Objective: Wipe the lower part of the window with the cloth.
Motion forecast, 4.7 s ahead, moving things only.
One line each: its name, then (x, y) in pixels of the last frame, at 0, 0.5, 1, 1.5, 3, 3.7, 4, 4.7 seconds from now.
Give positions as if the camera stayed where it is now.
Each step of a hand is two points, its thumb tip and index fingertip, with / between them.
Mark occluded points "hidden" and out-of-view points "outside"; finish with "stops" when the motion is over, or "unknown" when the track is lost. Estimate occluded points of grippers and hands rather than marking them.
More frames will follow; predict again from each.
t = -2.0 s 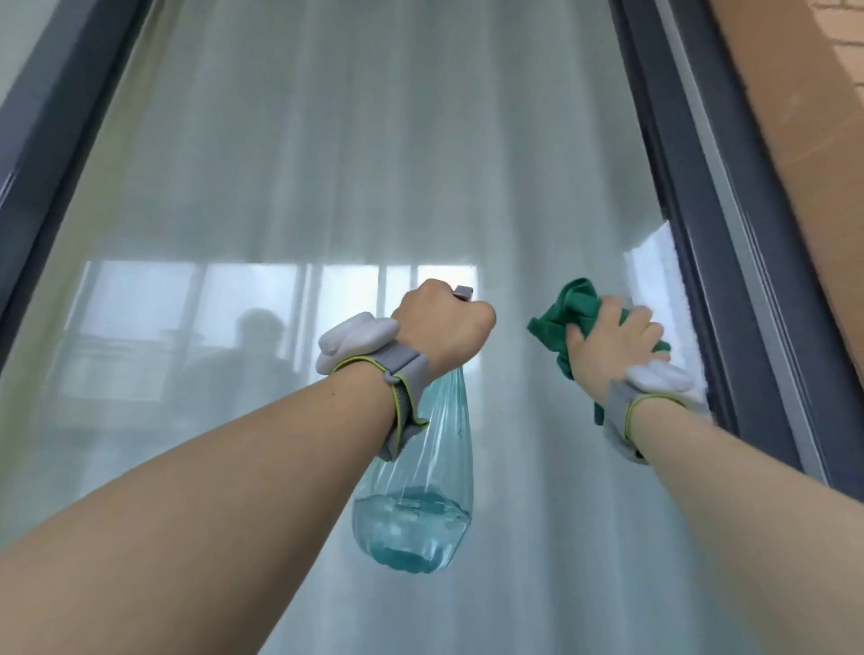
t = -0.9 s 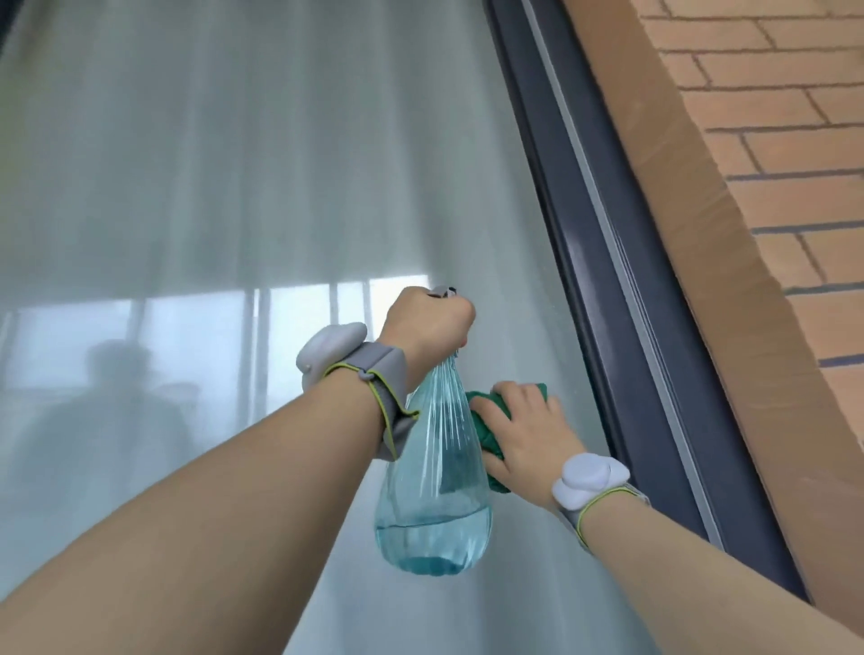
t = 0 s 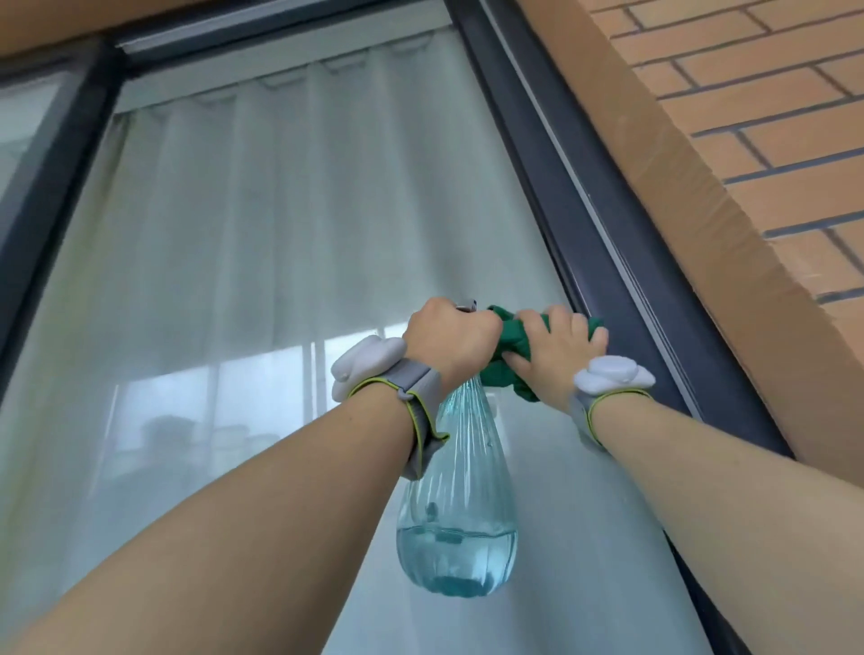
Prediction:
teal transparent spray bottle: (460, 462) (442, 449) (420, 498) (468, 592) outside outside outside outside
green cloth: (520, 348) (533, 322) (541, 343) (553, 411) (255, 510) (49, 580) outside outside
left hand: (479, 334)/(471, 337) (455, 324)/(445, 329) (438, 376)/(427, 376) (471, 454)/(462, 458) (127, 568)/(129, 571) outside outside outside
right hand: (507, 354)/(526, 322) (536, 303)/(562, 288) (548, 332)/(578, 310) (566, 416)/(583, 412) (267, 525)/(280, 517) (63, 592)/(73, 574) outside outside

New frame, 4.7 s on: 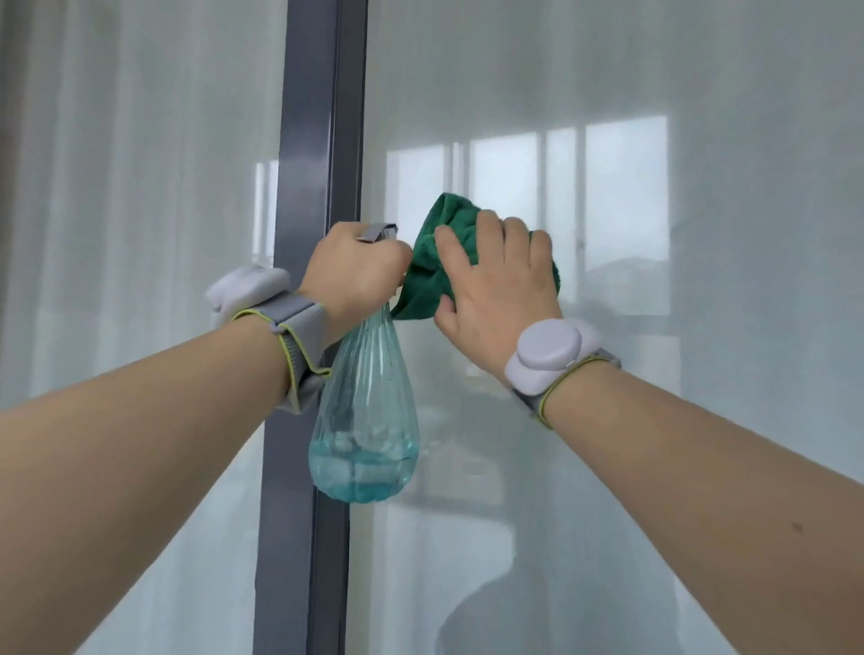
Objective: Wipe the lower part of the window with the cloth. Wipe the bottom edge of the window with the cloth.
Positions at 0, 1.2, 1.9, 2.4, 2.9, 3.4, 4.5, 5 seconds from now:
teal transparent spray bottle: (369, 378) (349, 595) (310, 589) (316, 539) (308, 559) (346, 599) (532, 636) (510, 635)
green cloth: (452, 259) (427, 561) (409, 513) (410, 394) (456, 327) (447, 448) (596, 477) (578, 435)
left hand: (393, 262)/(383, 274) (394, 440)/(389, 433) (350, 437)/(343, 435) (348, 395)/(350, 399) (349, 416)/(344, 414) (390, 437)/(365, 447) (569, 461)/(543, 465) (561, 467)/(542, 474)
right hand: (467, 292)/(462, 233) (452, 568)/(410, 525) (424, 528)/(391, 487) (424, 423)/(419, 375) (475, 336)/(486, 296) (466, 472)/(462, 424) (618, 494)/(602, 441) (599, 467)/(587, 415)

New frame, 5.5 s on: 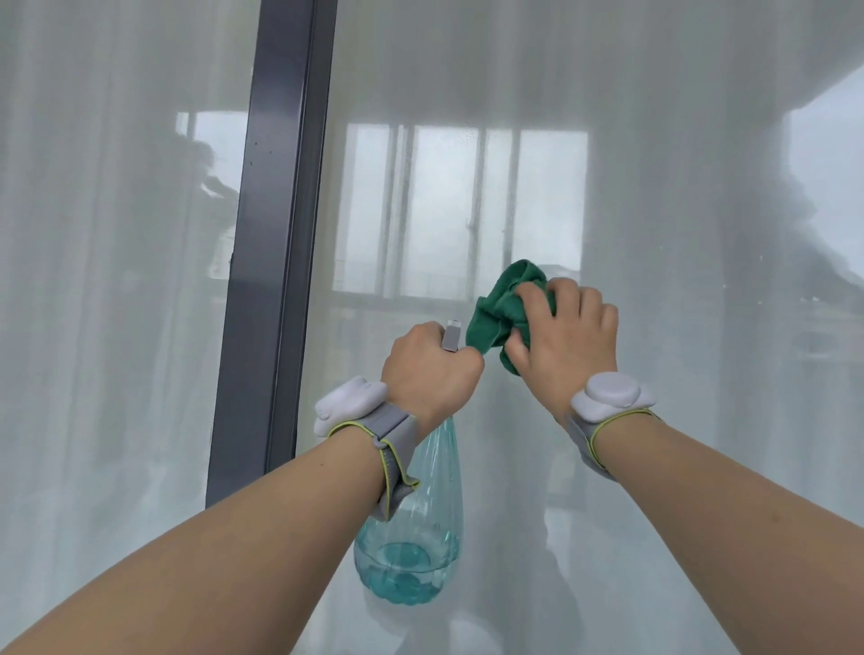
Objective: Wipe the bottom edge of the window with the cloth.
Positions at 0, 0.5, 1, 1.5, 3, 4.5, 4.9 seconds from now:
teal transparent spray bottle: (424, 475) (449, 434) (527, 499) (603, 478) (607, 427) (774, 420) (779, 372)
green cloth: (513, 311) (508, 303) (545, 373) (631, 412) (646, 300) (760, 426) (771, 268)
left hand: (465, 357)/(446, 357) (491, 317)/(476, 329) (548, 357)/(533, 365) (622, 334)/(605, 336) (628, 308)/(605, 309) (790, 307)/(769, 306) (787, 264)/(795, 252)
right hand: (522, 329)/(531, 294) (523, 318)/(516, 284) (536, 391)/(540, 349) (647, 418)/(617, 378) (655, 316)/(665, 280) (768, 438)/(768, 395) (777, 282)/(790, 248)

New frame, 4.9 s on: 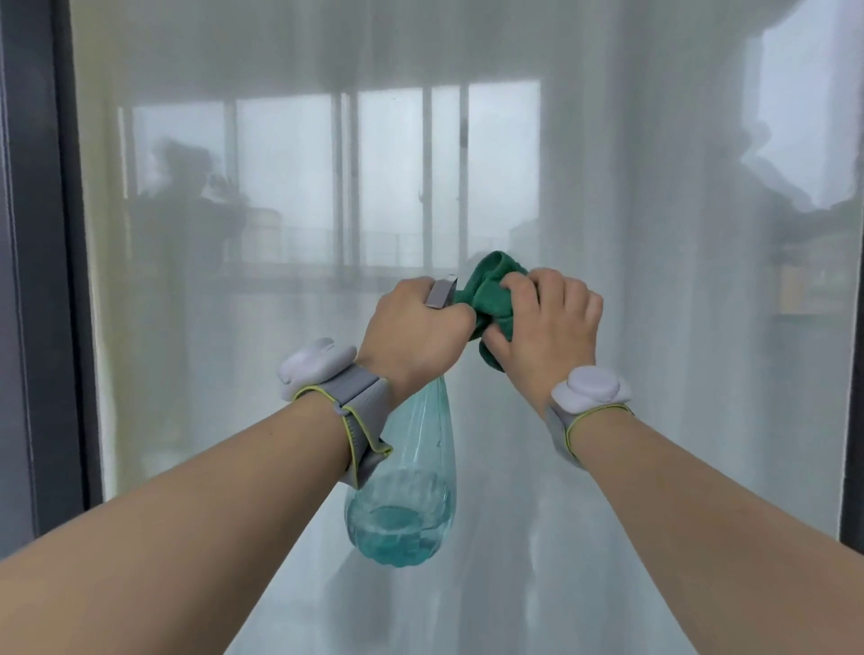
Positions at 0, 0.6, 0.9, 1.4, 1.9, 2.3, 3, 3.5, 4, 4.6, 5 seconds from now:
teal transparent spray bottle: (414, 435) (429, 435) (435, 399) (523, 511) (695, 594) (702, 585) (686, 521) (693, 535) outside outside outside
green cloth: (494, 303) (506, 306) (511, 312) (543, 391) (679, 539) (650, 491) (730, 298) (773, 311) (643, 526) outside outside
left hand: (457, 317)/(434, 316) (479, 314)/(457, 314) (482, 278)/(459, 273) (557, 373)/(535, 377) (719, 442)/(697, 430) (691, 419)/(685, 425) (688, 377)/(667, 381) (694, 398)/(676, 401) (622, 548)/(602, 557) outside outside
right hand: (496, 318)/(515, 281) (496, 330)/(513, 284) (501, 333)/(508, 288) (550, 413)/(549, 373) (691, 551)/(669, 501) (663, 496)/(642, 456) (739, 312)/(768, 281) (781, 328)/(812, 295) (652, 529)/(646, 484) outside outside

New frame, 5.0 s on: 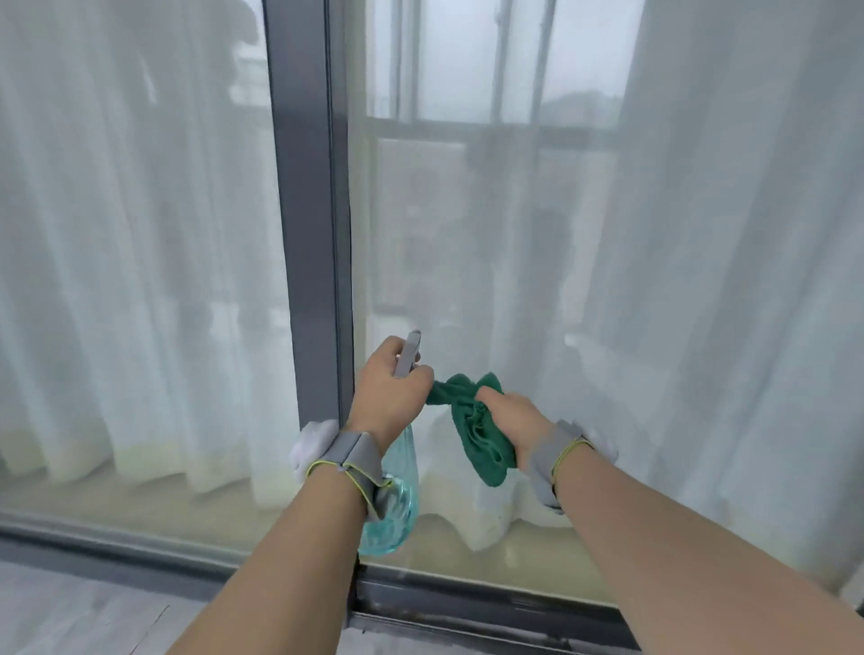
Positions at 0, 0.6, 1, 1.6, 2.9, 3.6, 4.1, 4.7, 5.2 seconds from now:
teal transparent spray bottle: (396, 462) (409, 492) (401, 501) (394, 502) (399, 509) (413, 468) (446, 436) (442, 403) (520, 390)
green cloth: (477, 421) (459, 443) (441, 420) (445, 413) (397, 337) (404, 335) (436, 323) (444, 346) (529, 367)
left hand: (422, 368)/(419, 366) (415, 409)/(417, 406) (415, 419)/(407, 427) (407, 407)/(401, 420) (405, 418)/(401, 425) (426, 377)/(416, 386) (444, 334)/(438, 342) (458, 301)/(450, 308) (545, 288)/(545, 291)
right hand: (471, 396)/(471, 412) (445, 412)/(448, 421) (436, 406)/(427, 407) (434, 421)/(451, 377) (421, 351)/(420, 308) (441, 338)/(421, 307) (459, 332)/(437, 323) (462, 357)/(445, 324) (548, 381)/(530, 336)

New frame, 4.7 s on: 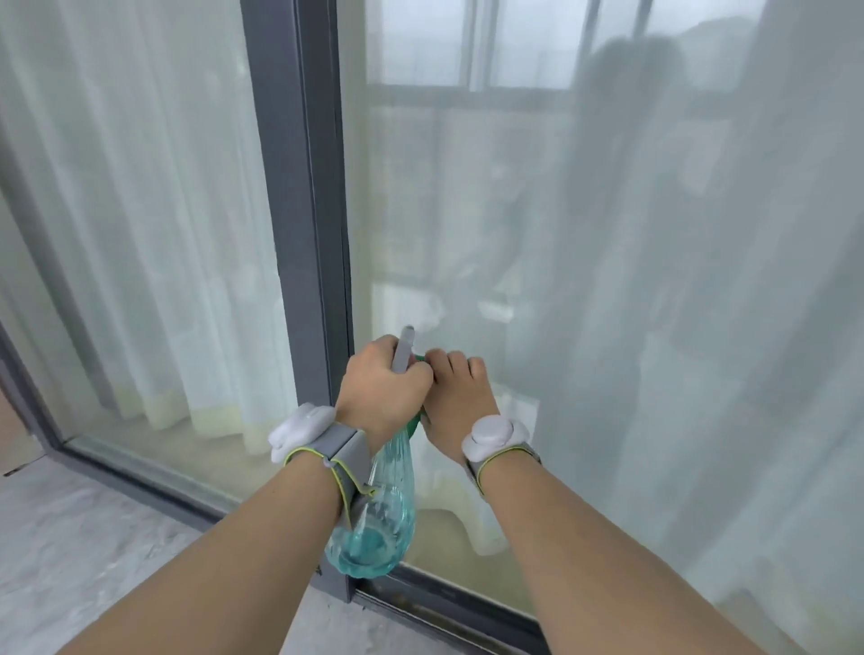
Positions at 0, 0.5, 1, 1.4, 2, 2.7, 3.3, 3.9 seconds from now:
teal transparent spray bottle: (383, 469) (447, 478) (466, 510) (446, 501) (420, 475) (418, 479) (630, 544) (574, 487)
green cloth: (421, 392) (498, 429) (506, 467) (488, 434) (458, 372) (491, 435) (662, 475) (702, 354)
left hand: (418, 365)/(410, 371) (495, 372)/(492, 377) (511, 404)/(498, 401) (480, 398)/(473, 406) (455, 373)/(443, 378) (462, 382)/(456, 387) (691, 427)/(675, 425) (623, 374)/(619, 384)
right hand: (438, 405)/(425, 370) (517, 445)/(503, 397) (529, 483)/(516, 439) (498, 442)/(484, 408) (481, 381)/(483, 353) (507, 456)/(514, 415) (663, 491)/(678, 449) (710, 366)/(768, 350)

